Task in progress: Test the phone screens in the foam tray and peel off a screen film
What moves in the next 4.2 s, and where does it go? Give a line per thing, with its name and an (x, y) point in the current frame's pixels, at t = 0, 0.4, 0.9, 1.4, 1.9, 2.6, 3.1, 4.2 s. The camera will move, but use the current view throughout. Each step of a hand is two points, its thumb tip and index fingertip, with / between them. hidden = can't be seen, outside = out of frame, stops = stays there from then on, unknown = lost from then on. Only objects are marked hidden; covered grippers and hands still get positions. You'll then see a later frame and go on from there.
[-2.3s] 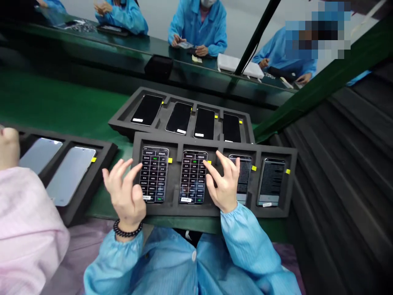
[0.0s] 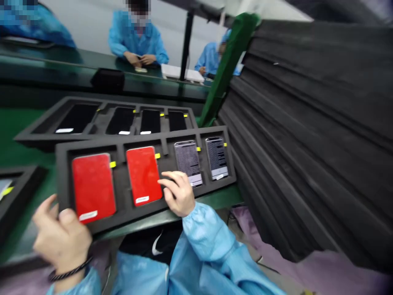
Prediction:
left hand: (71, 213)/(49, 193) (97, 241)/(83, 221) (97, 236)/(86, 217) (95, 239)/(82, 220) (94, 238)/(81, 217) (94, 236)/(83, 215) (92, 237)/(74, 219) (71, 204)/(36, 193)
right hand: (167, 187)/(158, 182) (155, 205)/(143, 200) (146, 210)/(137, 200) (149, 206)/(139, 200) (148, 206)/(138, 198) (146, 208)/(136, 199) (147, 207)/(137, 199) (151, 205)/(142, 199)

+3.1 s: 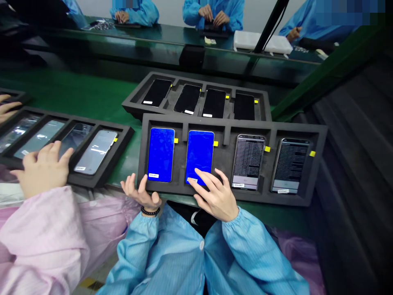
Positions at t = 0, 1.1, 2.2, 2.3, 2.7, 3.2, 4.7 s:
smartphone with lit screen: (200, 158) (200, 158) (199, 160) (200, 160) (203, 160) (212, 221) (226, 242)
left hand: (154, 193)/(146, 175) (147, 166)/(131, 150) (204, 139)/(202, 131) (206, 136)/(202, 137) (211, 163)/(205, 145) (216, 210)/(213, 187) (227, 236)/(223, 209)
right hand: (196, 191)/(190, 180) (201, 192)/(194, 183) (205, 192)/(197, 183) (207, 193)/(198, 184) (227, 194)/(218, 185) (247, 195)/(249, 211) (232, 265)/(243, 260)

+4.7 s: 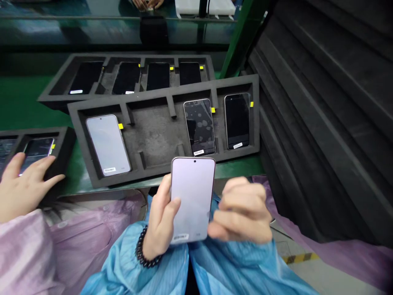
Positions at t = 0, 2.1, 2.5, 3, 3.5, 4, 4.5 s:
smartphone with lit screen: (109, 145) (109, 145) (109, 145) (113, 147) (119, 144) (171, 182) (183, 193)
smartphone with lit screen: (192, 200) (162, 160) (153, 137) stops
clear screen film with yellow tab: (109, 145) (109, 145) (109, 145) (113, 147) (119, 144) (171, 182) (184, 206)
left hand: (179, 192)/(180, 173) (146, 154)/(145, 137) (145, 136)/(141, 129) (97, 120)/(103, 117) (113, 145)/(109, 135) (159, 168)/(162, 153) (171, 184)/(175, 173)
right hand: (181, 211)/(196, 206) (239, 149)/(225, 144) (227, 149)/(220, 143) (227, 149)/(219, 145) (225, 149)/(216, 147) (209, 157)/(200, 162) (212, 216)/(205, 218)

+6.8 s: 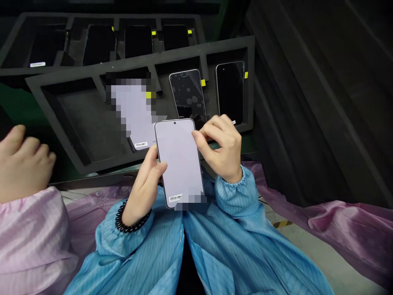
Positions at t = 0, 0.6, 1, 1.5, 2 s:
smartphone with lit screen: (179, 163) (194, 180) (192, 179) (184, 169) (185, 171)
clear screen film with yellow tab: (179, 163) (157, 176) (156, 176) (183, 170) (183, 184)
left hand: (167, 159)/(168, 142) (182, 166)/(186, 150) (179, 168)/(183, 152) (168, 167)/(170, 149) (170, 165)/(170, 150)
right hand: (193, 130)/(202, 147) (199, 119)/(179, 137) (197, 118)/(178, 137) (197, 143)/(200, 150) (200, 197)/(201, 195)

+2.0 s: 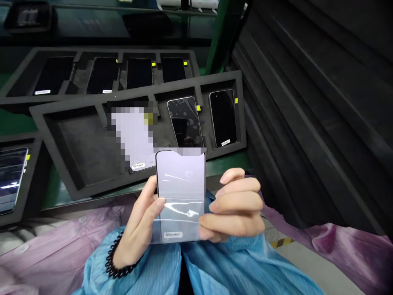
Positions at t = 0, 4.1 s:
smartphone with lit screen: (181, 195) (100, 148)
clear screen film with yellow tab: (178, 215) (100, 148)
left hand: (166, 192)/(166, 172) (83, 168)/(63, 157)
right hand: (195, 230)/(196, 225) (147, 174)/(136, 167)

